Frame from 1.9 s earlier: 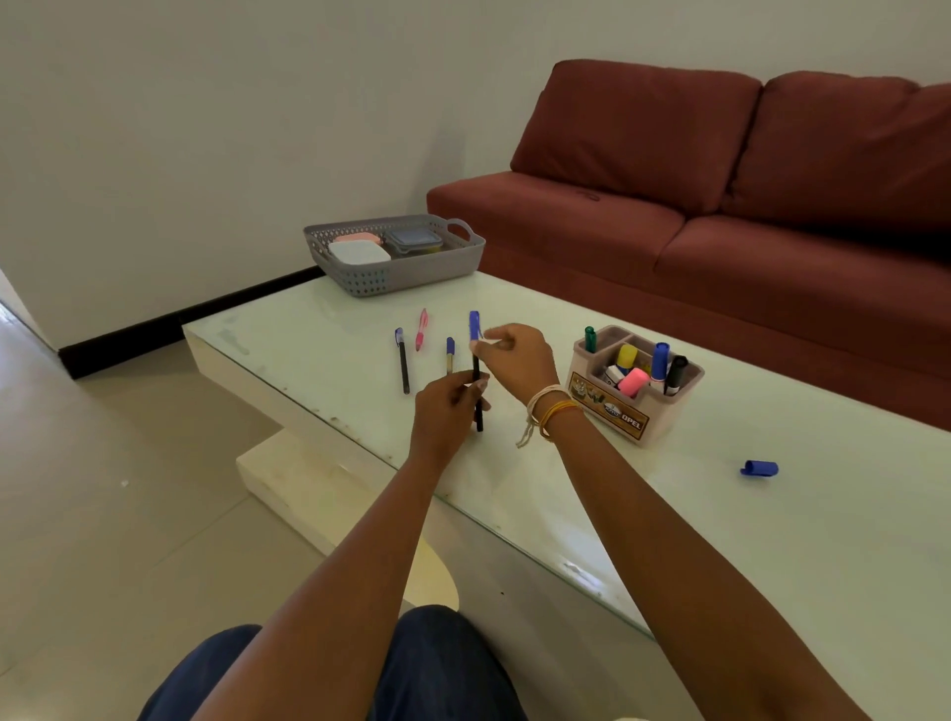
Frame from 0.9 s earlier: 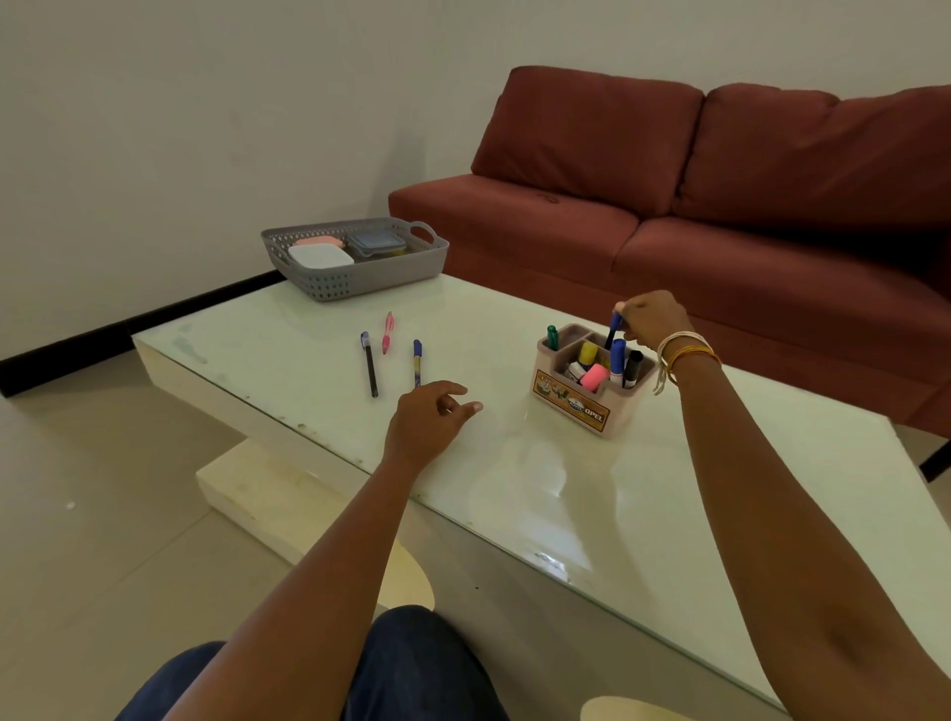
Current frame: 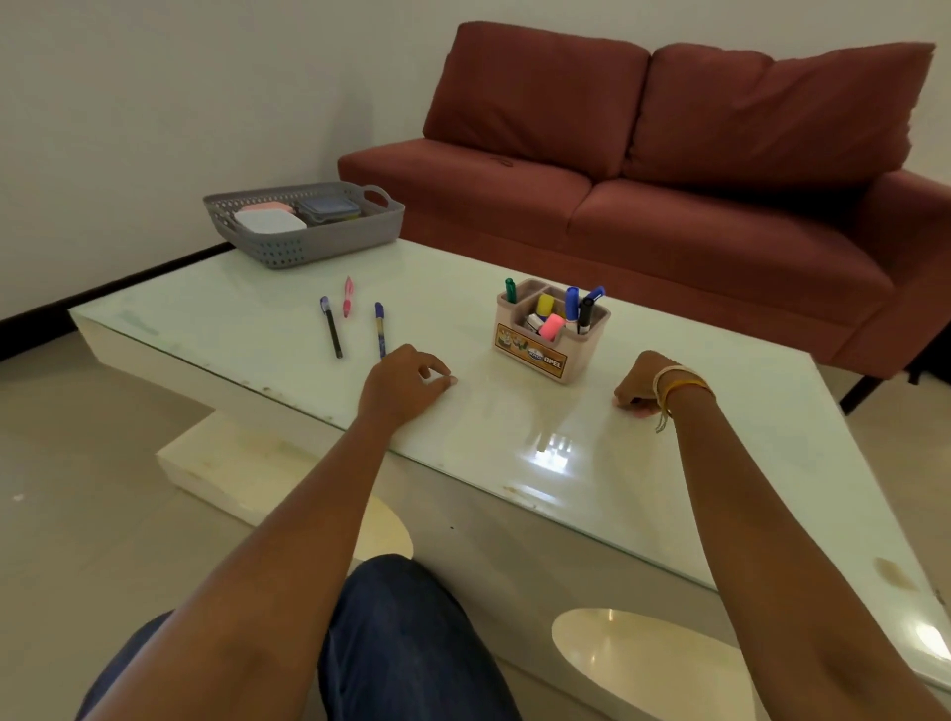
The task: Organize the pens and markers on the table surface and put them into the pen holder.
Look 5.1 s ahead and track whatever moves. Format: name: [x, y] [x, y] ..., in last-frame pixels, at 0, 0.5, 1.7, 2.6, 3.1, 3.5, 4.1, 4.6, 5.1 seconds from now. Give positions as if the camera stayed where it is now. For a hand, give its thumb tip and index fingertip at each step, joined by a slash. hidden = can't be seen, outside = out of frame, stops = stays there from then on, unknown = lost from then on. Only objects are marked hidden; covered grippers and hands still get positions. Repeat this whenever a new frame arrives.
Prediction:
small blue pen cap: [563, 391] [467, 391] [428, 328] [448, 272] [498, 243] [539, 219] hidden hidden hidden
black pen with clear cap: [331, 327] [330, 322] [338, 287] [396, 310] [547, 247] [500, 285] stops
blue ballpoint pen: [380, 330] [380, 330] [380, 330] [380, 330] [380, 330] [389, 320] [380, 325] [407, 313] [405, 310]
left hand: [449, 375]/[445, 374] [371, 354]/[378, 352] [322, 324]/[322, 323] [397, 343]/[377, 289] [415, 349]/[384, 325] [413, 346]/[407, 344] [366, 342]/[359, 337] [348, 316]/[344, 315] [340, 301]/[338, 309]
right hand: [614, 408]/[625, 397] [444, 386]/[458, 387] [416, 329]/[421, 331] [435, 254]/[423, 278] [566, 194]/[577, 210] [524, 222]/[523, 202] [402, 322]/[405, 332] [409, 294]/[401, 313] [404, 290]/[401, 310]

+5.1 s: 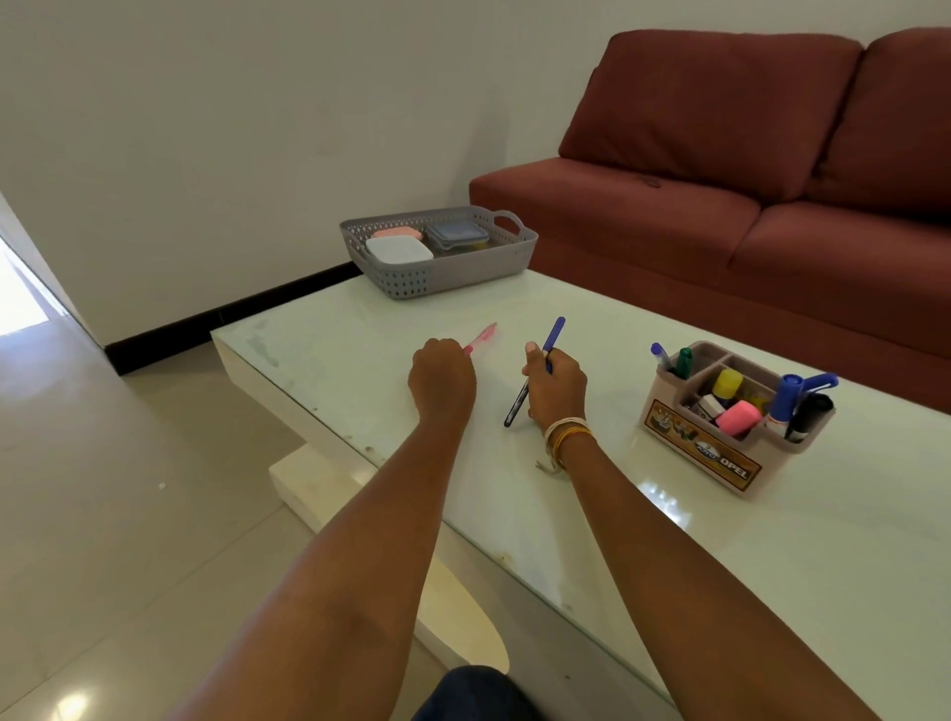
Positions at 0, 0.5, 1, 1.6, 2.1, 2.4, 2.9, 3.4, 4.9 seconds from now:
black pen with blue cap: [813, 385] [813, 385] [813, 385] [813, 385] [813, 385] [813, 385] [813, 385] [769, 376] [727, 360]
small blue pen cap: hidden hidden hidden hidden hidden [851, 318] [861, 433] hidden hidden
black pen with clear cap: [663, 357] [663, 357] [663, 357] [663, 357] [663, 357] [663, 357] [663, 357] [650, 373] [627, 368]
blue ballpoint pen: [535, 372] [533, 388] [603, 315] [739, 304] [711, 339] [695, 360] [695, 360] hidden hidden
pink pen: [477, 340] [487, 386] [509, 387] [617, 310] [690, 328] hidden hidden hidden hidden
beige pen holder: [734, 422] [734, 422] [734, 422] [734, 422] [734, 422] [734, 422] [734, 422] [714, 419] [681, 408]
left hand: [458, 347]/[454, 354] [465, 388]/[466, 378] [489, 379]/[488, 370] [571, 299]/[574, 291] [676, 300]/[679, 300] [675, 337]/[690, 300] [675, 396]/[643, 358] [673, 411]/[635, 376] [645, 417]/[627, 381]
right hand: [535, 343]/[527, 365] [531, 356]/[526, 377] [577, 310]/[589, 322] [719, 292]/[724, 299] [788, 321]/[771, 316] [840, 317]/[808, 315] [849, 405]/[830, 406] [819, 417]/[781, 390] [759, 444]/[721, 390]

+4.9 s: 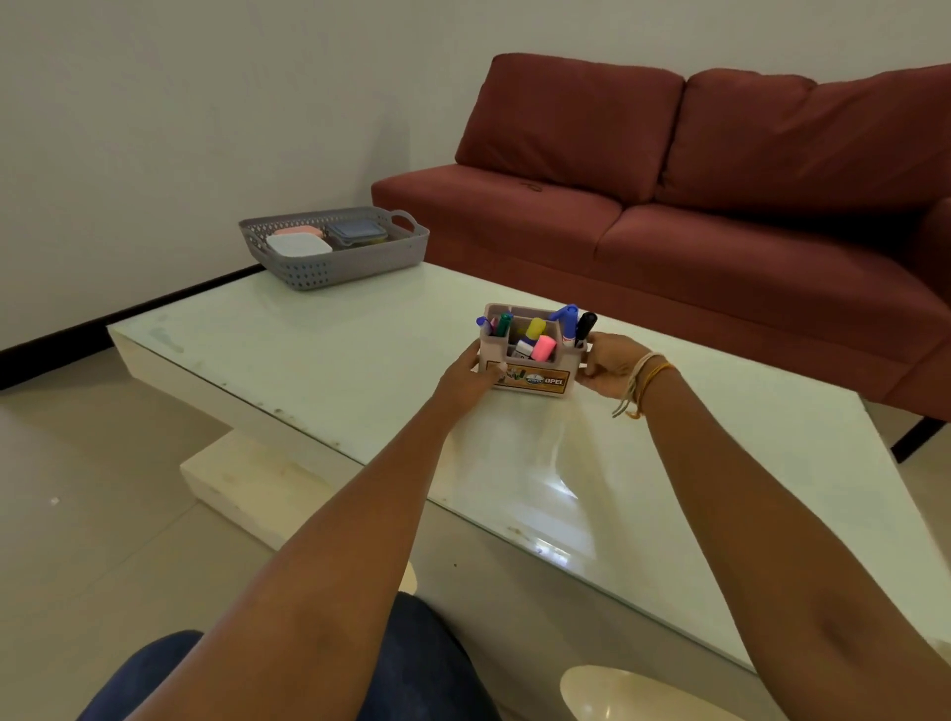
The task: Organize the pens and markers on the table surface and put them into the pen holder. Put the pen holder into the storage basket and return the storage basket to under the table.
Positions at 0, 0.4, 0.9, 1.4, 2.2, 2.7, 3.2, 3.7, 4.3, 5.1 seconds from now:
black pen with blue cap: [559, 315] [479, 296] [398, 204] [382, 180] [374, 203] [359, 218] [350, 259] [260, 284] [80, 309] [157, 450]
black pen with clear cap: [484, 324] [408, 318] [335, 219] [341, 197] hidden hidden hidden hidden hidden hidden
beige pen holder: [530, 354] [453, 335] [374, 239] [367, 211] [366, 223] [352, 237] [341, 300] [251, 333] [82, 367] [160, 498]
gray storage basket: [336, 247] [336, 247] [336, 247] [336, 247] [336, 247] [325, 262] [311, 319] [218, 359] [43, 413] [128, 529]
left hand: [504, 362]/[493, 339] [434, 359]/[425, 331] [343, 256]/[342, 247] [335, 226]/[338, 228] [328, 230]/[334, 238] [280, 248]/[291, 244] [194, 324]/[187, 279] [54, 390]/[28, 367] outside outside
right hand: [584, 374]/[560, 339] [455, 363]/[474, 328] [384, 267]/[400, 238] [379, 226]/[392, 203] [397, 229]/[426, 226] [365, 266]/[391, 270] [365, 321]/[388, 329] [295, 359]/[305, 362] [152, 403]/[179, 382] [210, 532]/[228, 503]

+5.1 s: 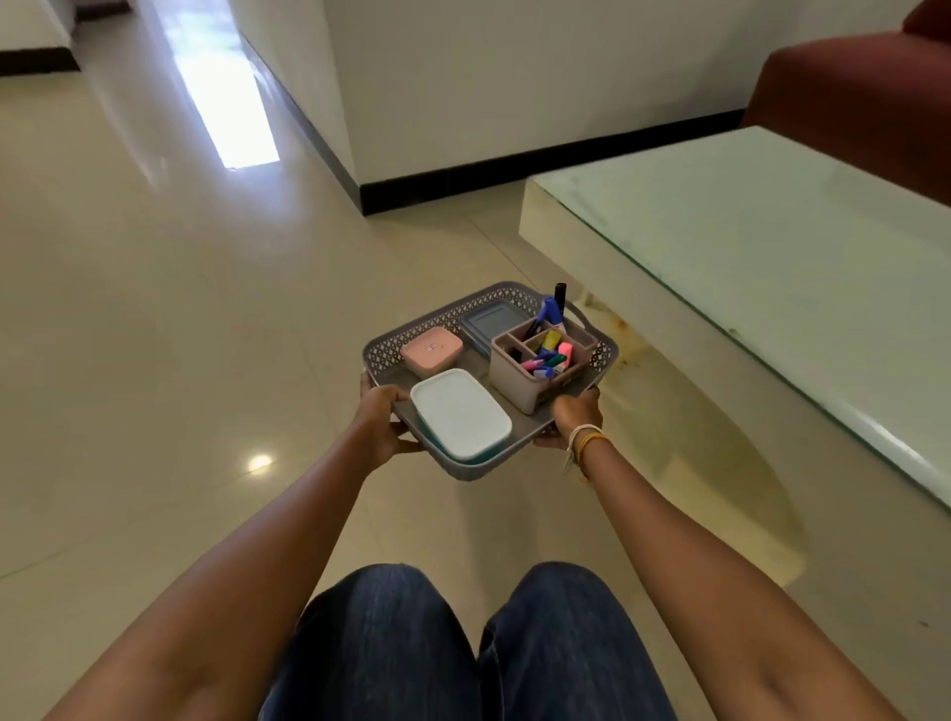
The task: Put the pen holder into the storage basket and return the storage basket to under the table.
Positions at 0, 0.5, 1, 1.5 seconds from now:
beige pen holder: [541, 366] [645, 407] [679, 416] [685, 401]
gray storage basket: [489, 376] [590, 404] [627, 416] [635, 410]
left hand: [407, 409]/[380, 370] [513, 427]/[505, 376] [585, 430]/[583, 415] [591, 420]/[592, 381]
right hand: [561, 413]/[572, 391] [645, 447]/[657, 437] [687, 460]/[709, 458] [640, 422]/[676, 398]

